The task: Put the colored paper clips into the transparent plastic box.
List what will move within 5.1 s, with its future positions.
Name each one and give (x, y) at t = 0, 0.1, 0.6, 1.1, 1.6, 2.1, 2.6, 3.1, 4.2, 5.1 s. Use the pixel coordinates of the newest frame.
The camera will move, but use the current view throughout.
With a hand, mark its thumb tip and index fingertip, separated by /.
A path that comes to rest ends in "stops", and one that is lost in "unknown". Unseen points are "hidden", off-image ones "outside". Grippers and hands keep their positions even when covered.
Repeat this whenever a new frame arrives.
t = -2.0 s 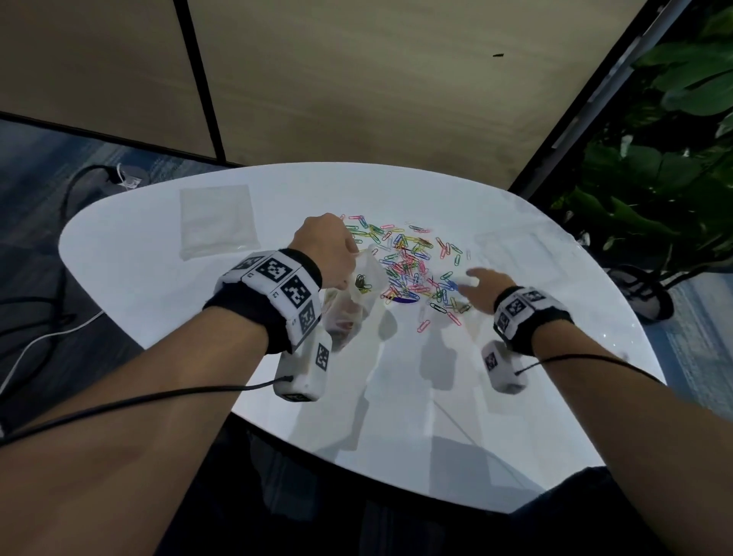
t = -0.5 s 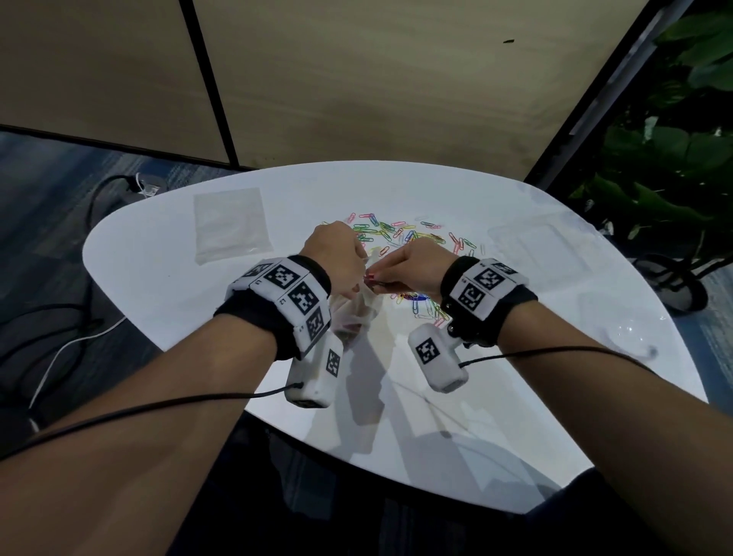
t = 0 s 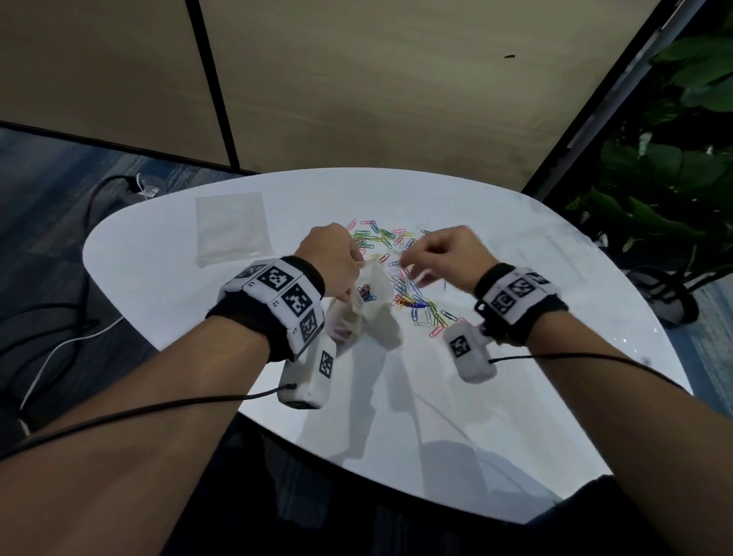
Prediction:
small clear plastic bag with clips: (360, 306) (352, 308) (329, 303) (325, 301) (337, 301) (330, 307) (334, 297) (333, 295) (336, 294) (345, 294)
colored paper clips: (403, 273) (403, 273) (403, 273) (392, 255) (397, 258) (397, 258) (397, 258) (403, 249) (398, 261) (399, 255)
left hand: (347, 263)/(364, 267) (339, 261)/(356, 266) (312, 257)/(332, 263) (306, 254)/(327, 261) (318, 256)/(340, 263) (322, 257)/(342, 261) (322, 252)/(339, 259) (322, 255)/(341, 259) (328, 246)/(343, 250) (342, 253)/(356, 257)
right hand: (405, 260)/(406, 266) (460, 278)/(459, 269) (437, 338)/(446, 310) (394, 293)/(401, 295) (397, 251)/(392, 249) (365, 270)/(341, 269) (359, 312)/(355, 281) (409, 285)/(397, 289) (416, 277)/(422, 263) (426, 271)/(419, 270)

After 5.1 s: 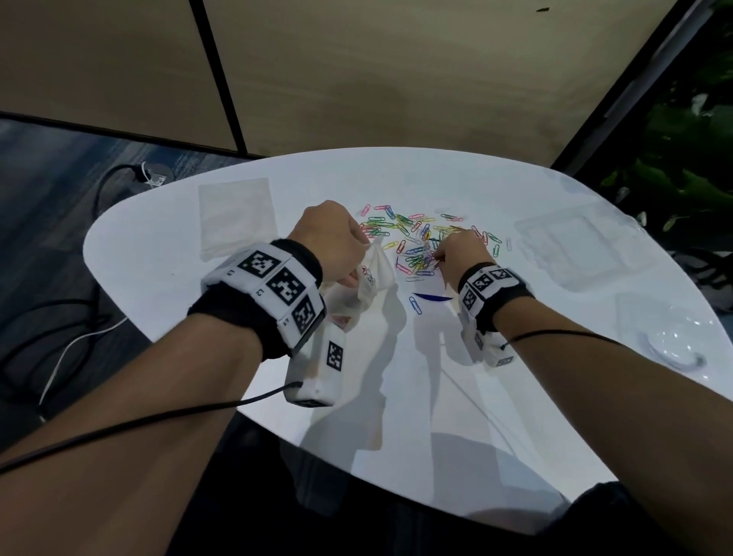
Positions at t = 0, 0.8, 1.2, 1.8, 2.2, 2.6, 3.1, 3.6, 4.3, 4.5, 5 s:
small clear plastic bag with clips: (359, 290) (376, 295) (359, 289) (359, 280) (353, 284) (357, 278) (350, 277) (350, 275) (328, 289) (332, 286) (334, 286)
colored paper clips: (417, 243) (429, 237) (429, 237) (408, 246) (405, 243) (407, 247) (407, 247) (407, 247) (364, 226) (372, 227) (372, 227)
left hand: (354, 245)/(370, 249) (375, 244)/(392, 248) (342, 234)/(361, 234) (346, 233)/(357, 231) (340, 235)/(355, 229) (341, 237)/(358, 233) (334, 234)/(348, 230) (331, 236)/(347, 229) (310, 242)/(332, 238) (316, 242)/(336, 239) (325, 236)/(342, 238)
right hand: (447, 260)/(439, 258) (400, 261)/(386, 253) (483, 230)/(483, 229) (434, 237)/(437, 221) (445, 252)/(437, 259) (411, 215)/(405, 213) (401, 199)/(389, 200) (465, 241)/(470, 222) (427, 267)/(420, 278) (432, 257)/(425, 257) (365, 243)/(356, 239)

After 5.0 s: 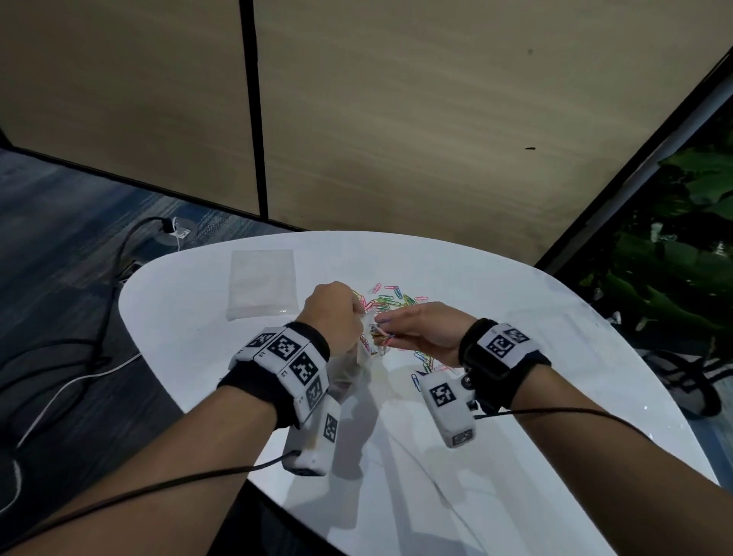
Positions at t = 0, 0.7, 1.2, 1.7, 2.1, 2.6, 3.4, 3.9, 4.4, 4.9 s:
small clear plastic bag with clips: (353, 360) (347, 361) (343, 360) (334, 359) (337, 360) (335, 354) (330, 354) (332, 356) (329, 355) (321, 354)
colored paper clips: (403, 310) (403, 310) (402, 326) (383, 308) (390, 315) (401, 331) (383, 308) (374, 311) (375, 303) (365, 321)
left hand: (350, 315)/(364, 317) (339, 314)/(353, 316) (331, 314)/(347, 315) (321, 313)/(337, 314) (326, 314)/(344, 316) (325, 311)/(340, 313) (318, 309)/(330, 308) (321, 307)/(333, 312) (316, 308)/(331, 312) (303, 301)/(316, 307)
right hand: (385, 326)/(376, 321) (411, 317)/(410, 304) (413, 382)/(433, 338) (399, 323)/(398, 315) (414, 321)/(417, 323) (355, 316)/(355, 317) (395, 298)/(408, 285) (394, 308)/(386, 308) (368, 271)/(359, 265) (330, 307)/(316, 312)

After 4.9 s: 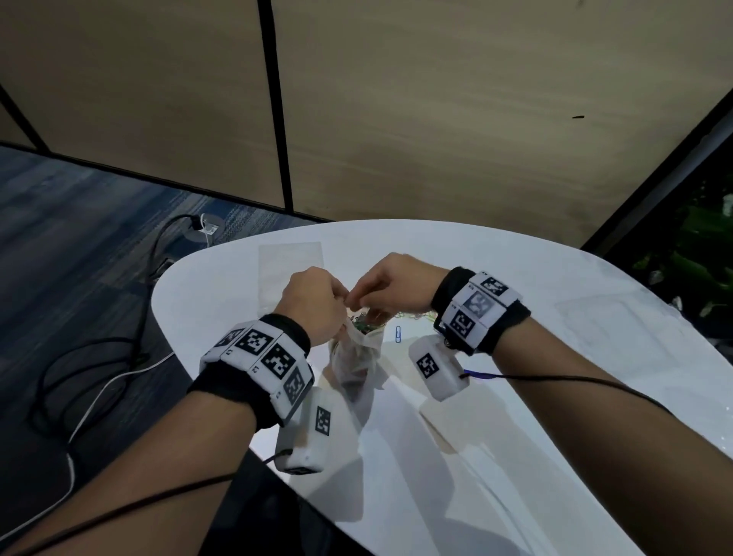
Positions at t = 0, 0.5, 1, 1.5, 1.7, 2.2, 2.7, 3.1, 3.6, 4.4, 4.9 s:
small clear plastic bag with clips: (356, 353) (389, 370) (372, 382) (350, 367) (336, 368) (240, 347) (251, 341) (286, 341) (320, 339) (359, 343) (349, 339)
colored paper clips: (403, 318) (413, 321) (421, 325) (371, 354) (439, 352) (439, 352) (439, 352) (441, 338) (445, 337) (441, 359) (441, 359)
left hand: (335, 297)/(349, 302) (368, 362)/(382, 363) (353, 353)/(374, 362) (345, 330)/(365, 343) (315, 319)/(334, 328) (208, 307)/(231, 316) (227, 304)/(256, 311) (267, 299)/(293, 309) (308, 303)/(329, 311) (352, 309)/(370, 314) (332, 302)/(353, 303)
right hand: (365, 302)/(350, 309) (384, 316)/(381, 303) (427, 326)/(419, 329) (373, 356)/(363, 349) (350, 338)/(337, 334) (306, 332)/(295, 315) (349, 357)/(351, 311) (412, 370)/(396, 339) (454, 352)/(447, 348) (393, 327)/(387, 320) (428, 302)/(447, 291)

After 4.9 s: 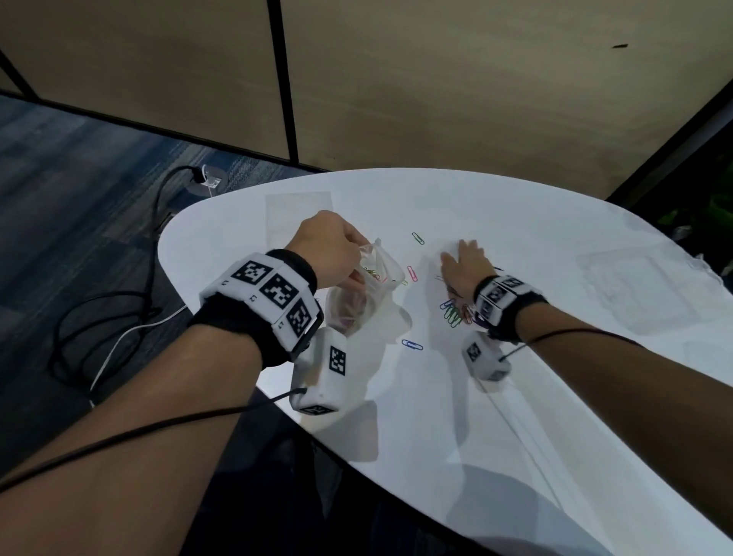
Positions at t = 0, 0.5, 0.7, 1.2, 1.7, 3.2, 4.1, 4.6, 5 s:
colored paper clips: (455, 311) (452, 309) (453, 308) (457, 301) (457, 301) (467, 320) (465, 326) (463, 312) (473, 336)
left hand: (345, 250)/(367, 251) (344, 249)/(366, 254) (348, 253)/(368, 258) (354, 255)/(379, 264) (342, 253)/(365, 259) (361, 260)/(380, 267) (353, 260)/(371, 264) (354, 262)/(373, 265) (361, 261)/(380, 266)
right hand: (443, 255)/(462, 244) (458, 282)/(451, 268) (454, 320)/(437, 299) (443, 268)/(441, 264) (416, 218)/(409, 221) (470, 300)/(467, 302) (453, 276)/(456, 269) (462, 366)/(442, 330) (497, 352)/(478, 340)

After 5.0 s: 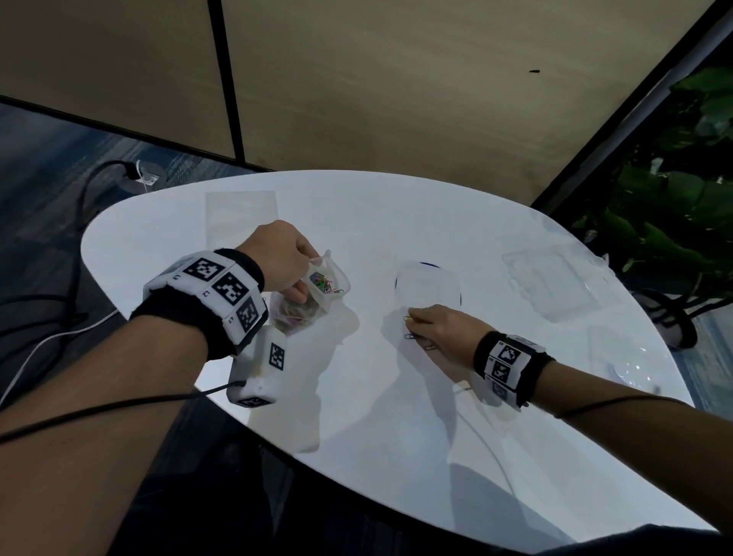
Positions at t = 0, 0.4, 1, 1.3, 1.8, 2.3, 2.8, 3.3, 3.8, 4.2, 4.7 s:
small clear plastic bag with clips: (313, 293) (327, 297) (336, 295) (332, 296) (341, 300) (374, 335) (353, 309) (352, 302) (366, 325) (375, 331) (372, 326)
colored paper clips: (412, 328) (429, 334) (426, 337) (426, 337) (426, 353) (431, 328) (440, 339) (417, 354) (410, 350) (421, 334) (392, 316)
left hand: (300, 257)/(319, 262) (317, 264)/(339, 271) (325, 262)/(348, 269) (321, 264)/(344, 272) (331, 271)/(353, 278) (365, 306)/(381, 309) (354, 272)/(372, 280) (337, 261)/(357, 269) (365, 289)/(380, 299) (373, 296)/(388, 305) (375, 290)/(390, 299)
right hand: (433, 342)/(416, 332) (427, 306)/(431, 311) (390, 264)/(383, 266) (404, 311)/(387, 297) (430, 347)/(433, 356) (418, 306)/(415, 302) (402, 286)/(385, 280) (418, 369)/(424, 364) (421, 364)/(412, 359) (423, 343)/(425, 338) (399, 323)/(393, 316)

